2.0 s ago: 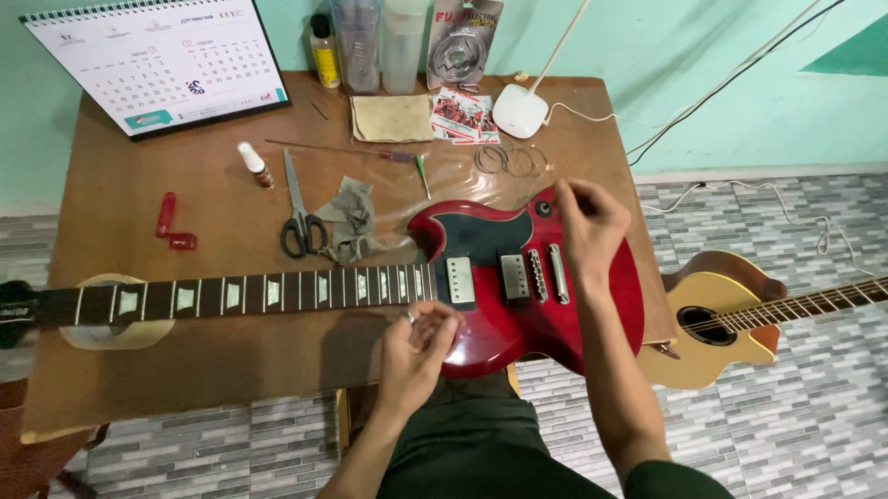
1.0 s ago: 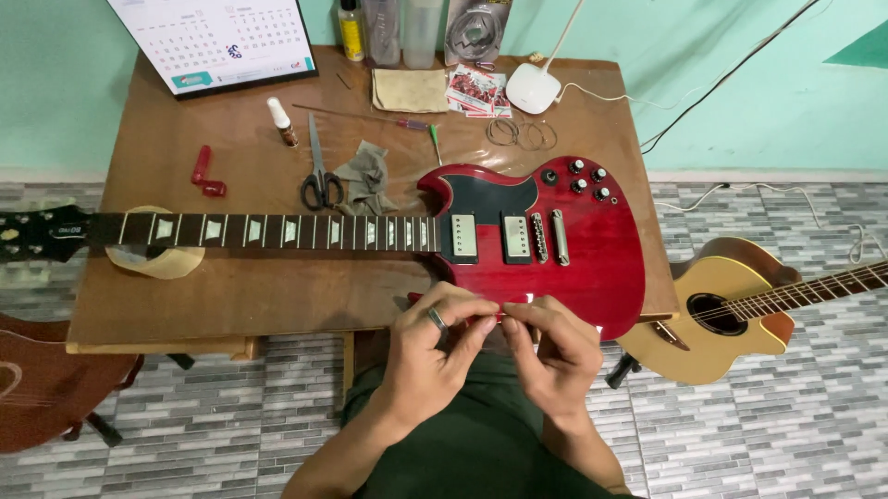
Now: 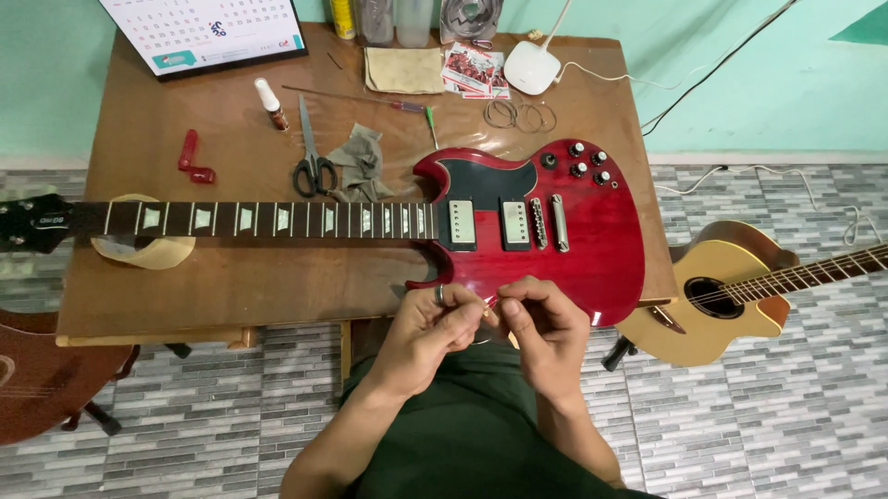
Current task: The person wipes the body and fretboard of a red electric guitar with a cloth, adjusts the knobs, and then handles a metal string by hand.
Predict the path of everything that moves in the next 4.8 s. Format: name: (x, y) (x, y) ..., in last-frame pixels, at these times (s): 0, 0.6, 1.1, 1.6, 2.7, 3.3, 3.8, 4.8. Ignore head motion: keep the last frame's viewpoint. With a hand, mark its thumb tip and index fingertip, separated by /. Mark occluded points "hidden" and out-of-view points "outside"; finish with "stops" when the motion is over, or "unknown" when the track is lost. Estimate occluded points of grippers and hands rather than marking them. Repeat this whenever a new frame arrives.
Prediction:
thin metal guitar string: (493, 301) (495, 297) (493, 305) (488, 303) (480, 287) (488, 287) (482, 294) (471, 292)
left hand: (479, 308)/(486, 322) (493, 310)/(494, 303) (492, 306)/(489, 302) (477, 302)/(482, 293) (465, 282)/(465, 276) (468, 287)/(468, 281) (474, 290)/(473, 284) (462, 277)/(463, 279)
right hand: (506, 299)/(500, 295) (501, 297)/(498, 289) (497, 298)/(487, 295) (491, 304)/(487, 291) (482, 302)/(491, 277) (506, 274)/(503, 268) (480, 307)/(479, 292) (479, 308)/(479, 304)

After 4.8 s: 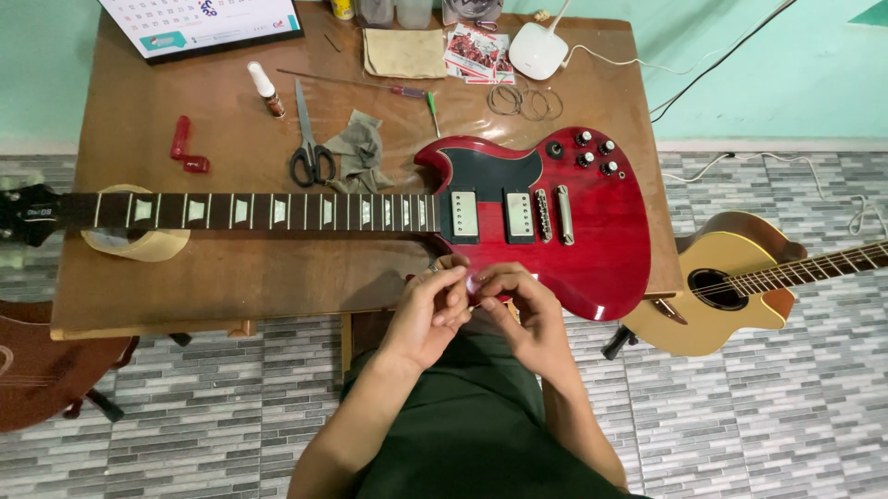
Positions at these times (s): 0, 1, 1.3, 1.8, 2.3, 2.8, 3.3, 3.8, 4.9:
thin metal guitar string: (473, 281) (481, 292) (477, 292) (470, 286) (475, 278) (474, 284) (470, 279) (489, 271) (515, 279)
left hand: (464, 266)/(465, 268) (478, 286)/(479, 287) (473, 286)/(473, 285) (472, 291)/(466, 291) (464, 271)/(462, 278) (474, 275)/(470, 276) (473, 266)/(465, 266) (440, 253)/(439, 259) (490, 290)/(487, 276)
right hand: (481, 298)/(482, 294) (478, 305)/(484, 291) (475, 309)/(476, 296) (470, 292)/(468, 283) (484, 285)/(478, 279) (470, 292)/(470, 284) (466, 305)/(477, 284) (546, 275)/(545, 275) (544, 256)/(540, 247)

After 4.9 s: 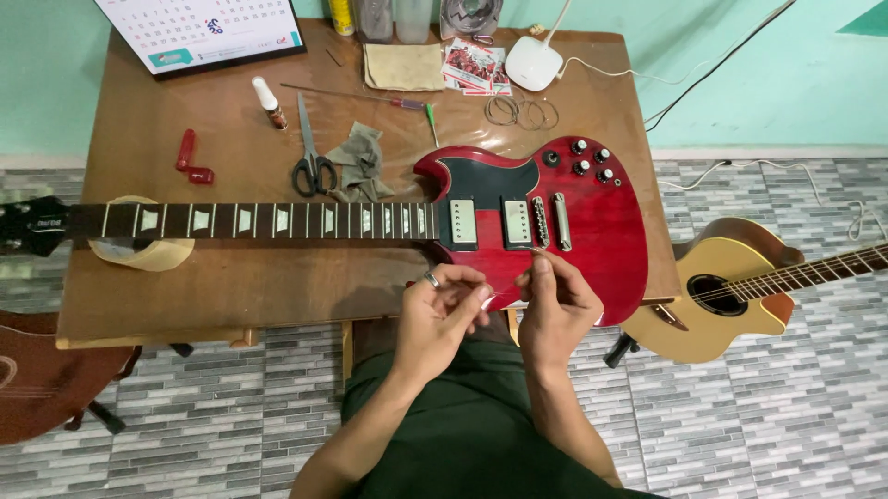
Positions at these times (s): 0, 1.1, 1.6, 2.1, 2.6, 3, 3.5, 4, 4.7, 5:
thin metal guitar string: (511, 281) (493, 276) (498, 280) (492, 290) (484, 296) (493, 291) (492, 295) (495, 294) (495, 284) (503, 289)
left hand: (487, 292)/(483, 279) (471, 277)/(479, 272) (495, 297)/(490, 284) (482, 295)/(486, 294) (477, 294)/(481, 299) (486, 296)/(490, 293) (488, 297)/(494, 291) (485, 301)/(489, 296) (467, 287)/(477, 292) (485, 297)/(483, 288)
right hand: (539, 259)/(534, 249) (508, 276)/(508, 259) (507, 275)/(501, 272) (495, 289)/(492, 280) (484, 299)/(485, 298) (494, 288)/(501, 290) (498, 301)/(499, 293) (506, 291)/(503, 291) (524, 277)/(522, 273) (530, 272)/(529, 265)

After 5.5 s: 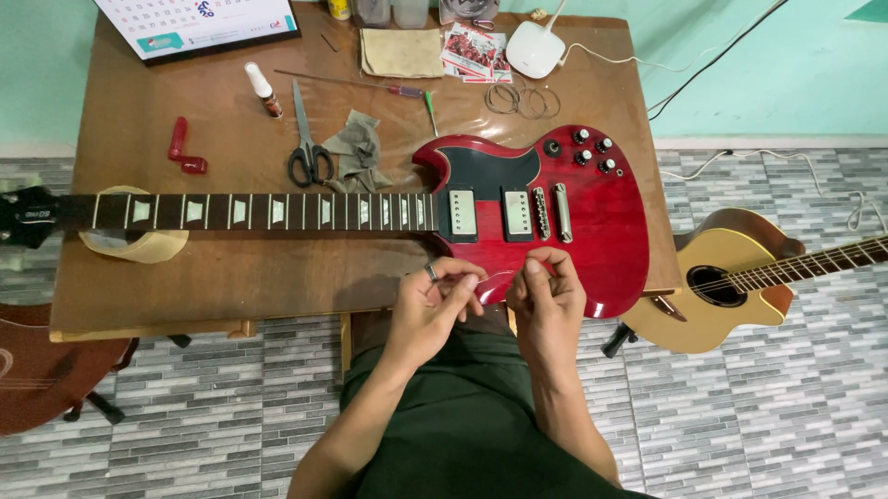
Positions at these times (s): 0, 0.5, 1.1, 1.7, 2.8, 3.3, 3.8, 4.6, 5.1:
thin metal guitar string: (502, 273) (507, 272) (494, 282) (514, 277) (494, 294) (491, 297) (482, 299) (490, 304) (485, 294)
left hand: (476, 278)/(486, 269) (475, 282)/(494, 280) (458, 271)/(471, 265) (367, 244)/(387, 263) (496, 320)/(488, 291) (485, 317)/(489, 303) (471, 296)/(478, 295) (480, 307)/(484, 303) (467, 295)/(472, 288)
right hand: (531, 262)/(532, 252) (539, 259)/(538, 248) (531, 261)/(517, 270) (697, 265)/(676, 267) (499, 284)/(493, 275) (499, 283)/(496, 274) (481, 305)/(486, 306) (499, 291)/(498, 293) (486, 301)/(476, 293)

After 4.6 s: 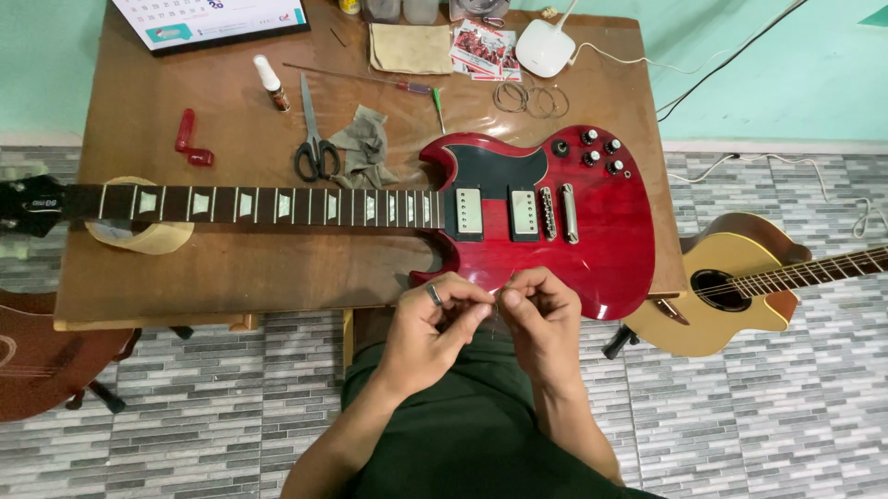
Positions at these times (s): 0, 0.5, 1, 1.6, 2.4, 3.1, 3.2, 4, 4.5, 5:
left hand: (487, 305)/(492, 302) (474, 293)/(480, 287) (486, 301)/(489, 293) (480, 295)/(484, 292) (482, 298)/(490, 295) (490, 314)/(486, 309) (488, 300)/(487, 293) (478, 290)/(479, 284) (481, 291)/(489, 288) (474, 292)/(484, 299)
right hand: (506, 290)/(505, 292) (493, 299)/(484, 292) (490, 312)/(492, 308) (486, 309)/(488, 294) (489, 301)/(487, 297) (509, 295)/(501, 292) (503, 295)/(498, 292) (498, 288)/(499, 289) (494, 289)/(493, 284) (477, 306)/(480, 296)

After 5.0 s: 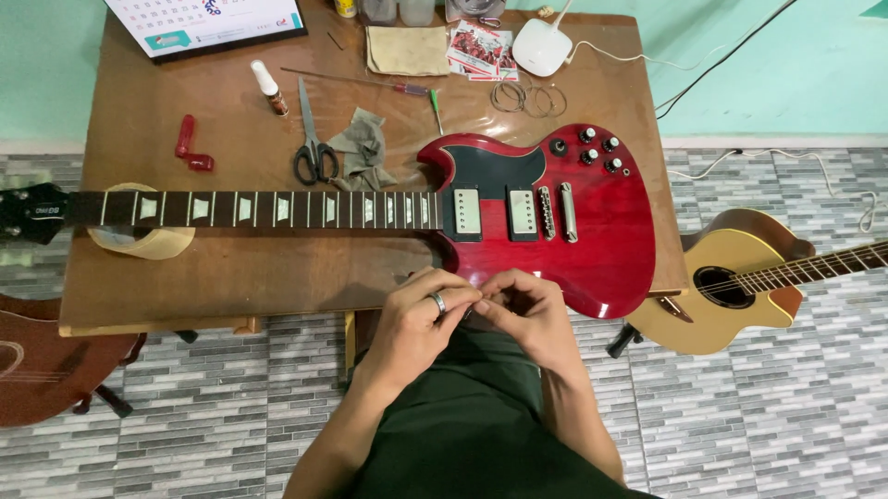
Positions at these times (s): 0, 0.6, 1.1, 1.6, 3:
right hand: (474, 306)/(477, 296) (474, 295)/(478, 296) (485, 283)/(489, 282) (477, 290)/(483, 282) (486, 282)/(487, 282)

